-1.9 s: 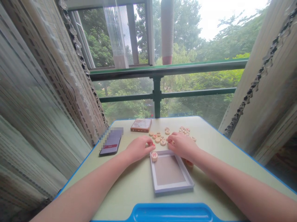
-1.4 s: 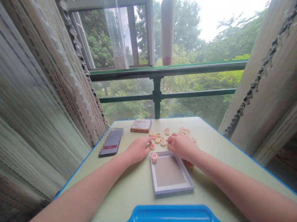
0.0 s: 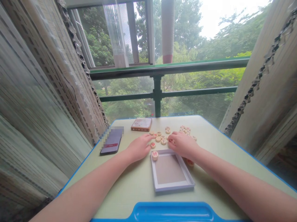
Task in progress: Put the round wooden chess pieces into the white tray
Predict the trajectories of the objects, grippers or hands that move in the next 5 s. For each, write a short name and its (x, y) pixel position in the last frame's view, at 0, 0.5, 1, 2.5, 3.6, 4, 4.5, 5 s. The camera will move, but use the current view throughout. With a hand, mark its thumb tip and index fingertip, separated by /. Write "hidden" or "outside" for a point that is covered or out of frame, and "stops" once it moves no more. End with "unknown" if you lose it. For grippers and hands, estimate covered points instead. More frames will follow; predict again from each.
left hand: (149, 145)/(156, 137) (148, 145)/(157, 136) (148, 144)/(156, 141) (151, 142)/(154, 142) (154, 140)/(155, 139) (153, 136)/(152, 142) (148, 137)/(155, 134) (148, 139)/(155, 139)
right hand: (170, 141)/(170, 143) (170, 141)/(170, 144) (170, 141)/(170, 144) (179, 133)/(176, 134) (167, 139)/(164, 138) (165, 141)/(164, 139) (166, 141)/(163, 140) (171, 142)/(167, 142)

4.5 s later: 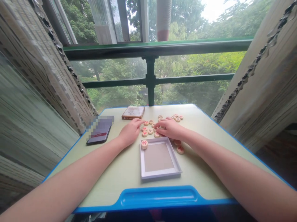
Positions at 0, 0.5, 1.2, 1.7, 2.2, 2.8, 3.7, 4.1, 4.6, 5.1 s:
round wooden piece with red 相: hidden hidden hidden hidden hidden hidden (152, 134) (155, 147) (155, 151) (148, 152)
left hand: (139, 126)/(146, 123) (139, 128)/(146, 128) (144, 129)/(145, 128) (143, 129)/(145, 129) (143, 130)/(145, 129) (143, 129)/(144, 120) (140, 126)/(145, 124) (140, 130)/(143, 131) stops
right hand: (157, 129)/(154, 129) (162, 130)/(158, 131) (147, 148)/(144, 144) (144, 146)/(142, 145) (144, 141)/(143, 138) (145, 142)/(143, 139) (152, 135)/(149, 132) (154, 149)/(156, 147) (160, 151)/(158, 149) (154, 153)/(155, 153)

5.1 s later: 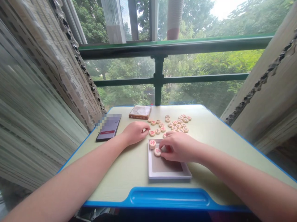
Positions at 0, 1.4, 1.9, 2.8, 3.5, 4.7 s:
left hand: (147, 130)/(150, 131) (144, 125)/(146, 129) (147, 125)/(148, 128) (148, 125)/(148, 129) (147, 126)/(148, 130) (148, 128)/(151, 130)
right hand: (163, 153)/(165, 154) (161, 154)/(165, 156) (165, 145)/(171, 151) (171, 126)/(170, 128) (177, 127)/(175, 130) (175, 129)/(172, 131)

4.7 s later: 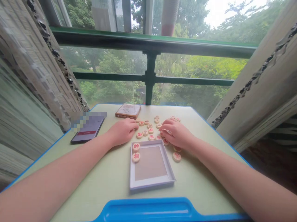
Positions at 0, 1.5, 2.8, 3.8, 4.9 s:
round wooden piece with red character: (139, 135) (139, 135) (139, 135) (139, 135) (135, 129)
left hand: (134, 129)/(138, 130) (134, 130)/(138, 130) (134, 129)/(138, 130) (137, 129)/(139, 127) (131, 127)/(137, 124)
right hand: (163, 131)/(160, 132) (161, 133)/(157, 134) (167, 129)/(161, 128) (163, 132)/(160, 132) (163, 137)/(158, 135)

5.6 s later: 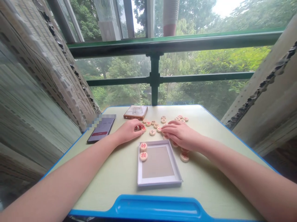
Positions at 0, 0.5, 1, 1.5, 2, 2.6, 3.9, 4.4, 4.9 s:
round wooden piece with red character: hidden hidden hidden (162, 148) (150, 157) (153, 162) (153, 162) (153, 162) hidden
round wooden piece with red character: (143, 129) (141, 126) (142, 127) (141, 128) (142, 129) (146, 130) hidden (131, 147) (131, 147)
left hand: (145, 130)/(145, 128) (141, 129)/(141, 126) (141, 130)/(141, 127) (142, 130)/(141, 128) (143, 131)/(142, 128) (148, 134)/(146, 131) (136, 144)/(131, 145) (137, 146)/(136, 150) (139, 144)/(134, 146)
right hand: (166, 133)/(160, 133) (163, 131)/(158, 128) (160, 133)/(158, 135) (160, 149)/(154, 144) (163, 159)/(151, 163) (159, 140)/(157, 137) (156, 140)/(164, 146) (157, 138)/(162, 143) (148, 156)/(155, 162)

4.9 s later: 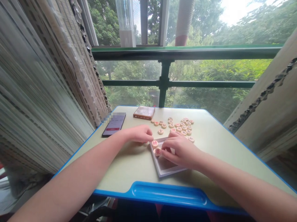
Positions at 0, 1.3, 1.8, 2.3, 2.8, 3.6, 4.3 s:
white square tray: (171, 157) (171, 157) (171, 157) (171, 157) (171, 157) (171, 157) (168, 151)
right hand: (161, 150)/(166, 156) (160, 153)/(159, 152) (160, 152)/(159, 152) (158, 153)/(159, 151) (162, 149)/(162, 149) (167, 145)/(166, 145) (168, 149)/(166, 148)

